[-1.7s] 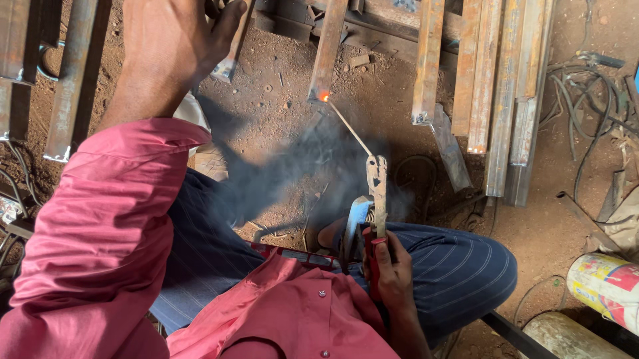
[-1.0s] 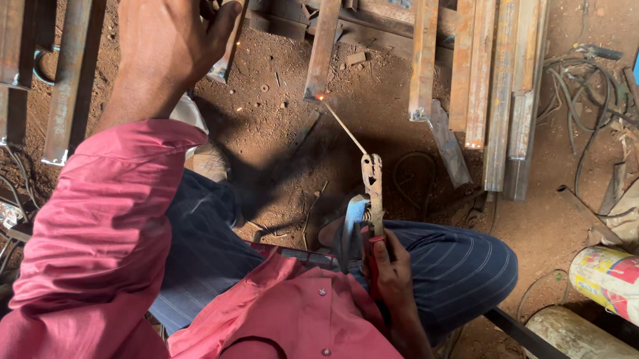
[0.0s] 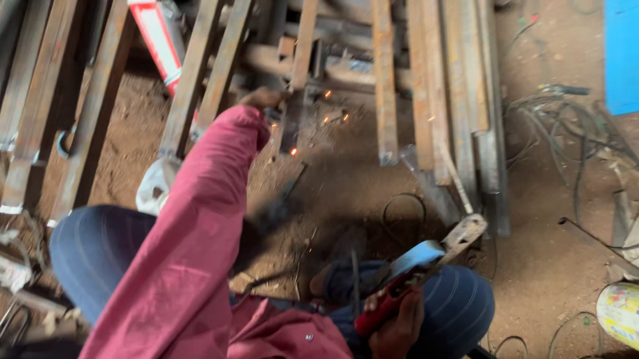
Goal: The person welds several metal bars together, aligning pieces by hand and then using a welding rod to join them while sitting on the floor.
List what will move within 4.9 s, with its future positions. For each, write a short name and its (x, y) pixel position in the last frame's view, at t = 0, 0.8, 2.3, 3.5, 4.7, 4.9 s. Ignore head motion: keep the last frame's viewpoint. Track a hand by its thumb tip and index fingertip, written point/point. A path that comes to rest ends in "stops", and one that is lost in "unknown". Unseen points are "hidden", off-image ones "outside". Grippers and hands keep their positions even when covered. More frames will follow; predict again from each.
electrode holder with welding rod: (419, 269) (409, 263) (342, 251) (333, 252) (351, 254) (399, 258)
rusty square metal tube: (301, 68) (274, 111) stops
left hand: (291, 101)/(288, 105) (243, 86)/(236, 84) (196, 142)/(180, 129) (203, 144)/(188, 123) (198, 143)/(182, 124) (210, 112)/(195, 106)
right hand: (419, 294)/(401, 282) (410, 287)/(392, 275) (347, 271)/(336, 268) (340, 272)/(331, 267) (356, 274)/(346, 266) (398, 281)/(379, 272)

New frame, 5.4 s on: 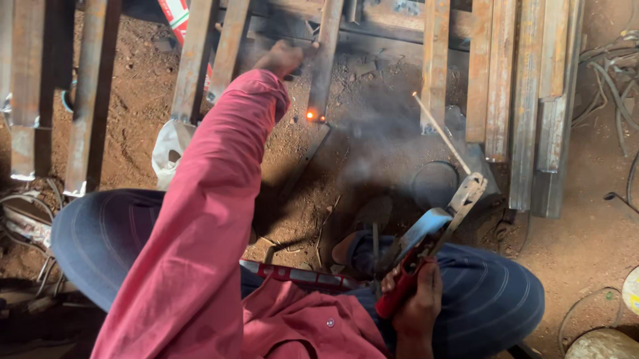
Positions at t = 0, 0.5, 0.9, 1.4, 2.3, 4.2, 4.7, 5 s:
electrode holder with welding rod: (431, 239) (431, 235) (423, 230) (380, 233) (422, 234) hidden (448, 167) (477, 221)
rusty square metal tube: (326, 55) (345, 23) (332, 65) (332, 65) (332, 65) (332, 65) (332, 65) outside
left hand: (314, 48)/(307, 55) (349, 42)/(338, 41) (310, 33)/(316, 28) (203, 82)/(184, 68) (302, 54)/(284, 61) (254, 130)/(225, 101) (265, 88)/(239, 68) (342, 56)/(301, 40)
right hand: (434, 265)/(412, 259) (434, 260)/(416, 246) (426, 255)/(406, 240) (385, 258)/(372, 248) (428, 263)/(408, 248) unknown

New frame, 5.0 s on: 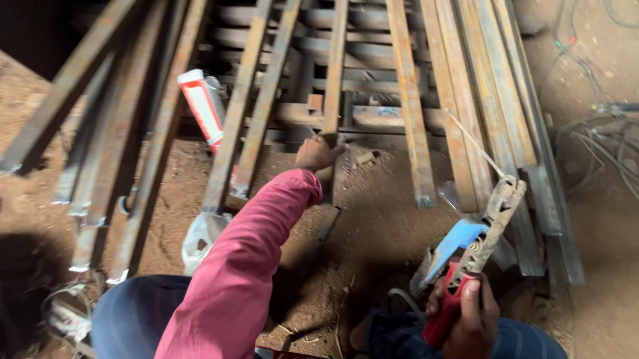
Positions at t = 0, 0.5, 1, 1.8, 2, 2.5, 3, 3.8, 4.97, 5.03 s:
electrode holder with welding rod: (472, 254) (470, 256) (431, 281) (405, 305) (403, 303) (402, 303) (412, 304) (391, 296) stops
rusty square metal tube: (335, 75) (337, 114) (321, 177) stops
left hand: (348, 147)/(316, 140) (334, 153)/(332, 150) (306, 133)/(300, 135) (266, 183)/(249, 175) (265, 184)/(249, 172) (266, 185)/(252, 173) (266, 184)/(251, 173) (276, 182)/(256, 175) stops
right hand: (477, 280)/(456, 265) (473, 280)/(450, 270) (441, 309)/(427, 300) (415, 329)/(404, 326) (413, 327)/(403, 324) (413, 329)/(403, 324) (422, 329)/(411, 323) (400, 318)/(391, 317) (402, 314)/(392, 311) (401, 314)/(391, 312)

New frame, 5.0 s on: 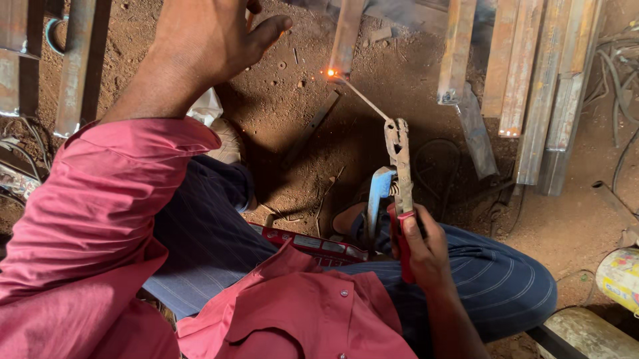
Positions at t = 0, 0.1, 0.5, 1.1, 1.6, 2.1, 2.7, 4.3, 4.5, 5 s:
electrode holder with welding rod: (397, 191) (398, 191) (395, 193) (405, 191) (395, 193) (391, 194) (538, 238) (433, 300) (427, 304) hidden
left hand: (280, 24)/(249, 12) (281, 24)/(250, 12) (285, 26)/(253, 10) (279, 27)/(252, 12) (283, 27)/(257, 5) (285, 30)/outside (317, 18)/outside (279, 38)/(265, 14) (239, 17)/(222, 1) outside
right hand: (408, 215)/(392, 209) (408, 215)/(391, 210) (404, 216)/(388, 212) (413, 217)/(399, 209) (404, 217)/(389, 211) (402, 221)/(387, 216) (536, 258)/(565, 228) (430, 291)/(432, 297) (438, 266)/(438, 272) (495, 264)/(490, 263)

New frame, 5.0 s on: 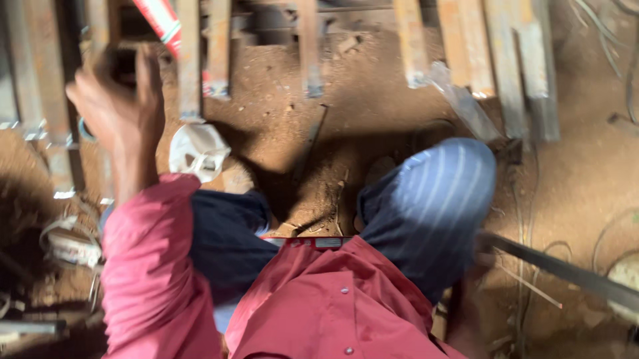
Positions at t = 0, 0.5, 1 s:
rusty square metal tube: (310, 45) (310, 45) (323, 30)
left hand: (150, 51)/(138, 61) (102, 5)/(112, 29) outside/(79, 21)
right hand: (524, 227)/(520, 229) (398, 8)/(404, 17) (328, 9)/(341, 7)

